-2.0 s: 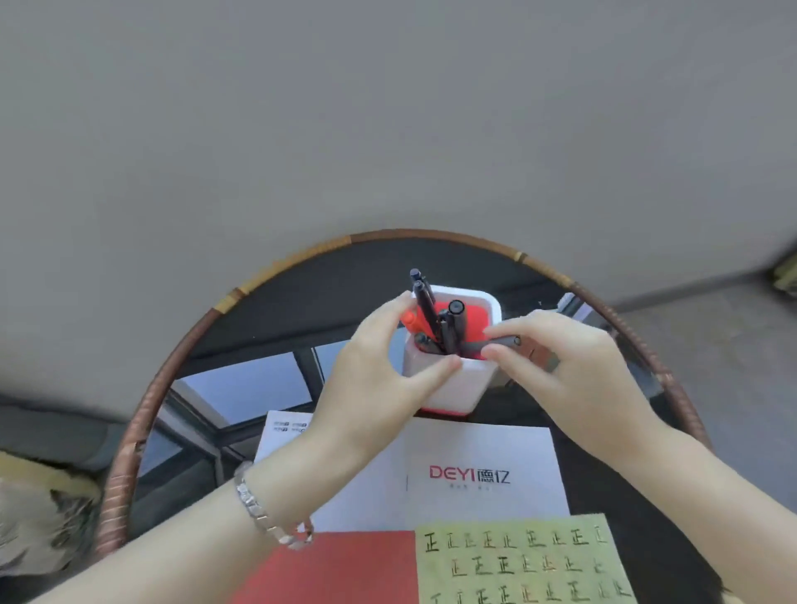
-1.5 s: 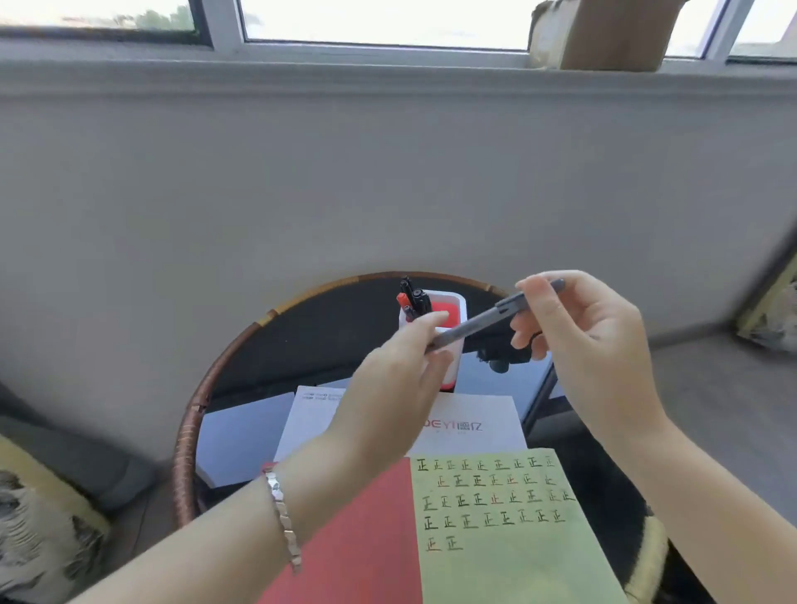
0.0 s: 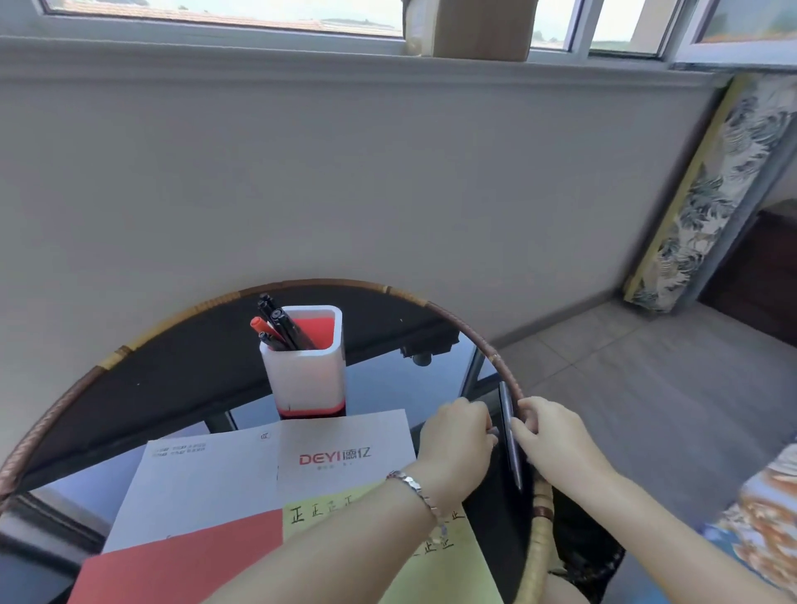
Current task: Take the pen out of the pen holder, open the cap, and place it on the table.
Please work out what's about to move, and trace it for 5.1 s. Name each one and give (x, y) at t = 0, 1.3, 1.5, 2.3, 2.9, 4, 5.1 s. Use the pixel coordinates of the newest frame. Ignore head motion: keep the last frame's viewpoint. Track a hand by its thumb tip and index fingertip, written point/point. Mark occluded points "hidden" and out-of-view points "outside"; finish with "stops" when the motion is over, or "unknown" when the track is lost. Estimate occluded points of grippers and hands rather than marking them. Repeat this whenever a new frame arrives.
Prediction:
gray pen: (511, 433) hidden hidden hidden (453, 429) stops
black marker with silver label: (286, 329) (242, 320) (260, 349) (398, 387) (487, 448) hidden hidden
slim black pen: hidden hidden hidden (272, 343) (272, 343) (274, 339) (363, 384)
black pen cap: hidden hidden (207, 359) (323, 428) (393, 446) hidden hidden
left hand: (491, 421)/(482, 421) (268, 331)/(276, 319) (266, 341)/(267, 340) (327, 409)/(346, 416) (408, 437)/(409, 429) (203, 402)/(226, 398) (328, 418)/(348, 423)
right hand: (509, 411)/(512, 395) (203, 325)/(198, 307) (313, 343)/(305, 360) (393, 367)/(378, 381) (462, 400)/(463, 396) (258, 328)/(276, 324) (339, 374)/(334, 400)

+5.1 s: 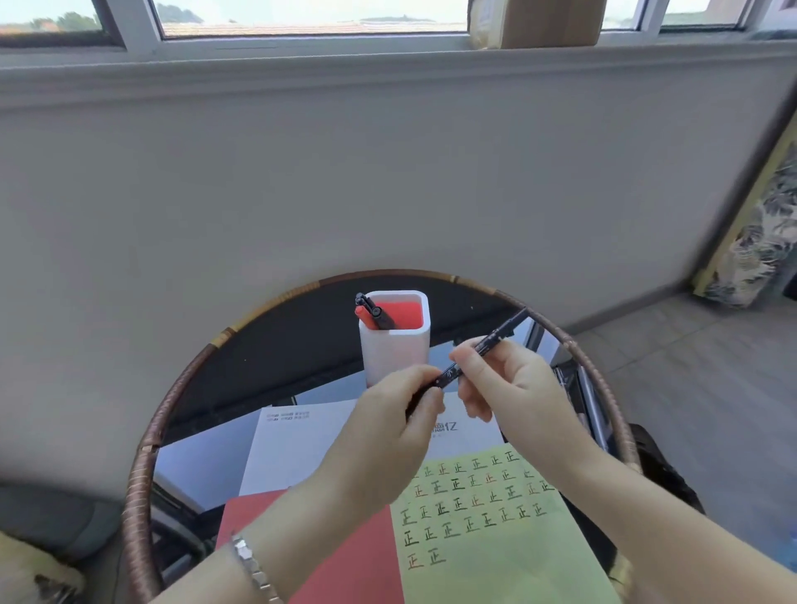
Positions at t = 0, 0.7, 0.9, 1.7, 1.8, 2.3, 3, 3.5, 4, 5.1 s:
slim black pen: (473, 355) (496, 354) (520, 386) hidden hidden hidden hidden hidden (537, 375) (537, 375)
thick black marker: (382, 318) (382, 318) (382, 318) (382, 318) (382, 318) (382, 318) (389, 313) (458, 361) (479, 380) (502, 380)
black pen cap: (423, 392) (381, 401) (371, 403) (515, 408) (522, 404) hidden hidden hidden hidden hidden
wide black marker cap: hidden hidden hidden hidden hidden hidden (388, 310) (404, 389) (433, 413) (448, 411)
left hand: (439, 385)/(457, 391) (378, 398)/(405, 391) (370, 398)/(385, 373) (510, 392)/(504, 393) (522, 396)/(513, 393) (357, 377)/(367, 374) (395, 341)/(394, 289) (434, 389)/(429, 380) (459, 401)/(450, 425) (455, 403)/(447, 390)
right hand: (453, 345)/(451, 368) (482, 333)/(474, 351) (502, 363)/(508, 348) (527, 389)/(523, 388) (528, 394)/(525, 388) (381, 317)/(386, 290) (377, 325)/(366, 295) (451, 349)/(456, 375) (463, 374)/(460, 401) (489, 370)/(482, 368)

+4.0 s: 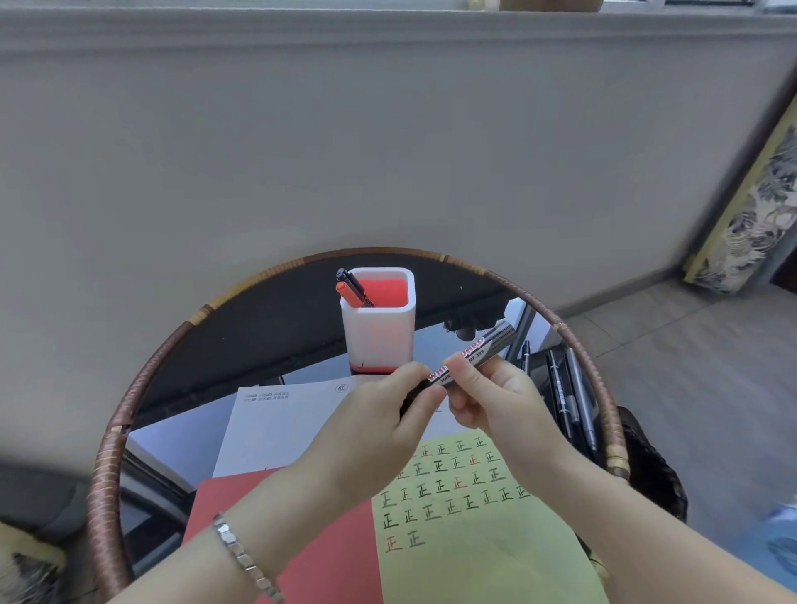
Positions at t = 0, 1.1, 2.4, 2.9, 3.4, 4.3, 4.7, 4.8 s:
thick black marker: (463, 360) (489, 361) hidden hidden hidden (487, 343) stops
red marker: (350, 295) (350, 295) (338, 260) (401, 337) (451, 350) (448, 375) (457, 372) (453, 380)
wide black marker cap: (413, 394) (432, 392) (468, 397) stops
red marker cap: (347, 293) (347, 293) (339, 250) (362, 347) (358, 366) (352, 397) (430, 394) (438, 390)
left hand: (441, 381)/(432, 405) (439, 384)/(432, 371) (342, 330)/(339, 293) (418, 341)/(413, 330) (423, 371)/(415, 392) (372, 395)/(377, 385) (442, 384)/(440, 381) (448, 383)/(446, 384)
right hand: (447, 354)/(443, 381) (476, 350)/(470, 348) (337, 258)/(343, 256) (428, 336)/(416, 347) (450, 337)/(443, 350) (441, 363)/(436, 348) (466, 341)/(459, 338) (477, 344)/(463, 343)

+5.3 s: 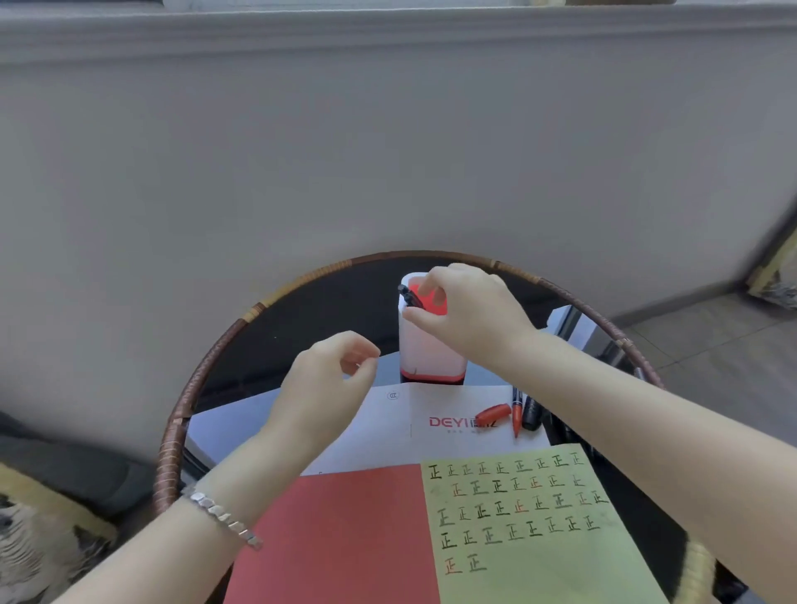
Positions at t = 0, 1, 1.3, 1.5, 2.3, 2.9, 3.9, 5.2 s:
slim black pen: (411, 298) (461, 340) (513, 361) (514, 367) (484, 394) (490, 400) stops
slim black pen: hidden (414, 308) (414, 308) (414, 308) (414, 308) (414, 308) (521, 343) (584, 483)
black pen cap: hidden (415, 355) (468, 387) (472, 394) (376, 408) (469, 405) (458, 409) (458, 409)
black pen cap: hidden hidden hidden hidden hidden hidden (464, 345) (356, 407)
left hand: (367, 353)/(385, 350) (451, 349)/(440, 346) (467, 388)/(489, 381) (481, 393)/(480, 410) (382, 399)/(386, 392) (474, 397)/(465, 390) (447, 335)/(468, 336) (350, 403)/(358, 405)
right hand: (403, 297)/(419, 290) (482, 358)/(469, 357) (483, 361)/(474, 369) (482, 370)/(479, 390) (468, 371)/(471, 376) (502, 368)/(494, 370) (509, 377)/(505, 351) (532, 444)/(547, 493)

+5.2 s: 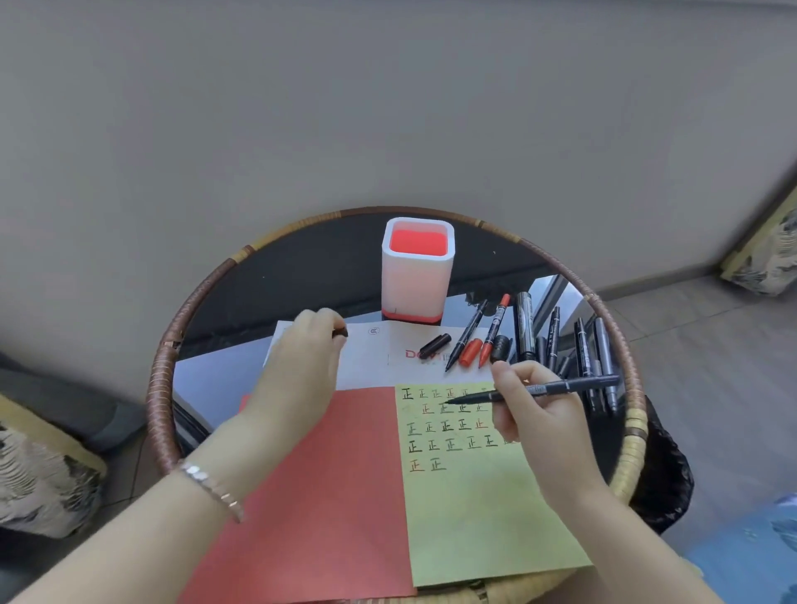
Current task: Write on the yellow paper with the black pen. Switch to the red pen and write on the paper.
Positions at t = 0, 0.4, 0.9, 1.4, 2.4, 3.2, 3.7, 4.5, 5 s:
slim black pen: (533, 391) (536, 403) (540, 437) (527, 435) (526, 433) (526, 433) (522, 433) (526, 439) (420, 324)
left hand: (333, 329)/(341, 332) (356, 375)/(358, 347) (444, 518)/(459, 488) (445, 517)/(458, 490) (445, 516)/(459, 488) (447, 515)/(465, 495) (447, 515)/(465, 496) (435, 494)/(425, 436) (436, 492)/(427, 436)
right hand: (493, 361)/(501, 400) (498, 376)/(480, 383) (481, 395)/(475, 428) (468, 414)/(483, 455) (472, 419)/(482, 454) (470, 424)/(486, 459) (466, 427)/(483, 465) (510, 410)/(495, 378) (419, 322)/(415, 312)

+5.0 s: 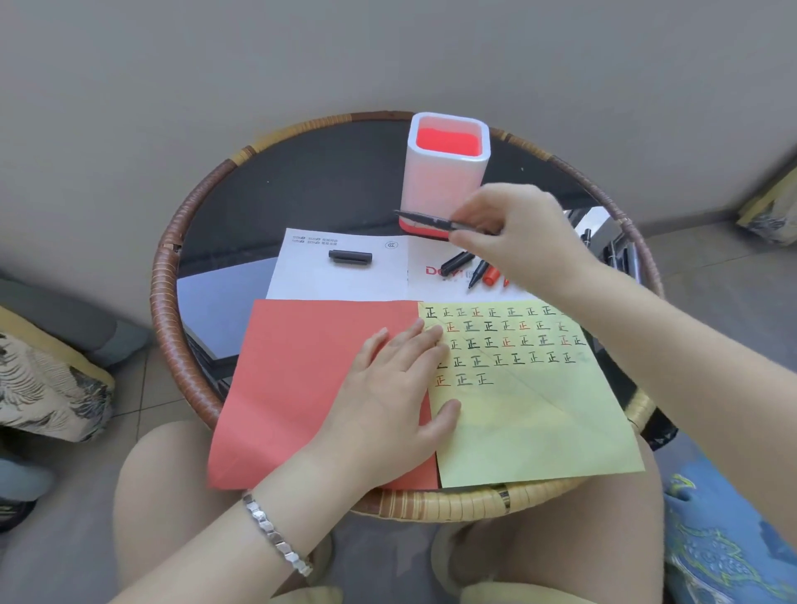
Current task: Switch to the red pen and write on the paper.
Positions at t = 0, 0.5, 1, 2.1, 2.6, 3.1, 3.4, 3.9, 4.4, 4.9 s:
slim black pen: (479, 270) (477, 266) (475, 262) (480, 250) (549, 261) (586, 354) (588, 360) (604, 359) (591, 357) (596, 357)
slim black pen: (455, 227) (397, 248) (405, 255) stops
left hand: (462, 399)/(450, 349) (458, 401)/(447, 358) (456, 401)/(448, 359) (455, 401)/(448, 358) (451, 399)/(459, 354) (490, 402)/(455, 373) (494, 399)/(477, 352) (498, 404)/(481, 357) stops
right hand: (450, 227)/(445, 217) (431, 226)/(423, 224) (480, 240)/(511, 250) (471, 250)/(467, 248) (528, 278)/(539, 258) (529, 311)/(516, 319) (523, 309)/(515, 325) (527, 337)/(545, 375) (516, 339)/(535, 376) (522, 340)/(538, 376)

